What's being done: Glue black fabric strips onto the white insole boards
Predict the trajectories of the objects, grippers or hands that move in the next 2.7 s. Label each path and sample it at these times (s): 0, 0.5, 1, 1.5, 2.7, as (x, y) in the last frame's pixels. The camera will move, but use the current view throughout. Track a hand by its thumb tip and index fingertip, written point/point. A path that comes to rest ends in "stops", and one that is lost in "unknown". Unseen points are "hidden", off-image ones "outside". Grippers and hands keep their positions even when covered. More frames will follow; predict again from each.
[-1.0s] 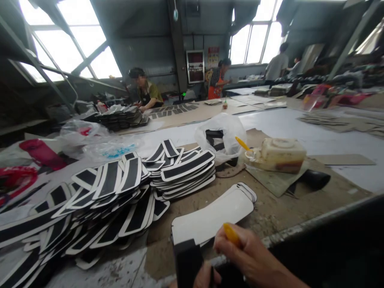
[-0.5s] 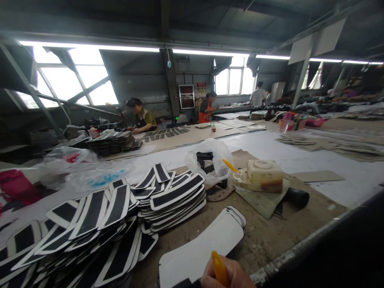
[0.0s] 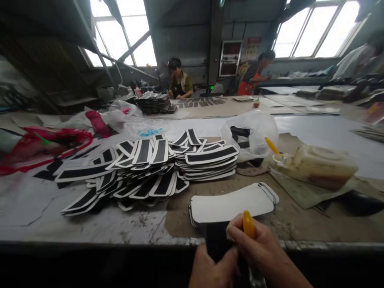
yellow-handled glue brush: (252, 244) (246, 253) (236, 254) (235, 245) (208, 196)
bundle of black fabric strips: (217, 240) (207, 242) (193, 236) (194, 242) (176, 207)
black fabric strip: hidden hidden (209, 241) (213, 244) (217, 210)
left hand: (241, 243)/(239, 252) (229, 241)/(230, 249) (209, 231)/(215, 226) (212, 235)/(215, 232) (193, 205)/(192, 209)
right hand: (228, 229)/(234, 240) (219, 237)/(223, 243) (210, 248)/(214, 245) (217, 238)/(223, 250) (202, 204)/(211, 207)

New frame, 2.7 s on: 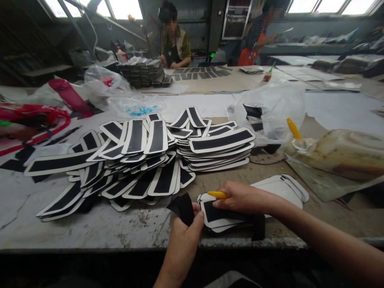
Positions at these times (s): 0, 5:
yellow-handled glue brush: (223, 196) (274, 166)
bundle of black fabric strips: (183, 210) (134, 187)
white insole board: (255, 200) (211, 168)
black fabric strip: (237, 214) (211, 168)
left hand: (205, 209)/(203, 210) (159, 180)/(155, 193)
right hand: (216, 206)/(228, 210) (257, 135)/(262, 153)

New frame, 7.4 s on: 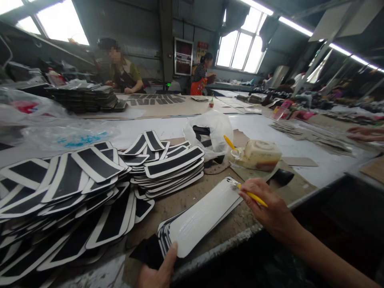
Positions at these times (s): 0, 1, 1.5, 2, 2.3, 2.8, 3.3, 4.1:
yellow-handled glue brush: (250, 194) (249, 198) (270, 197) (238, 244) (217, 276) (228, 279) (246, 228) (181, 217)
bundle of black fabric strips: (149, 252) (148, 254) (146, 257) outside outside (175, 283) outside (143, 253)
black fabric strip: hidden hidden hidden hidden hidden (200, 262) (239, 244) (200, 231)
left hand: (174, 241)/(165, 247) (174, 240)/(168, 264) (172, 239)/(169, 266) (155, 272)/(166, 279) (201, 278)/outside (202, 270)/(208, 272) outside (168, 242)/(161, 244)
right hand: (243, 194)/(238, 192) (242, 197)/(240, 197) (262, 197)/(259, 193) unknown

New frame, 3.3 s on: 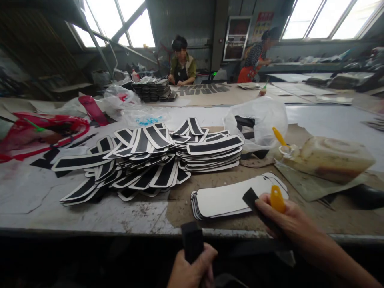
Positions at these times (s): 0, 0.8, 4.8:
yellow-handled glue brush: (280, 218) (211, 190) (315, 206)
bundle of black fabric strips: (193, 242) (181, 202) hidden
white insole board: (234, 198) (234, 198) (245, 208)
black fabric strip: (267, 228) (226, 206) (243, 206)
left hand: (211, 237)/(208, 246) (199, 202)/(193, 203) unknown
right hand: (250, 203)/(258, 214) (206, 194)/(211, 201) (290, 185)/(297, 201)

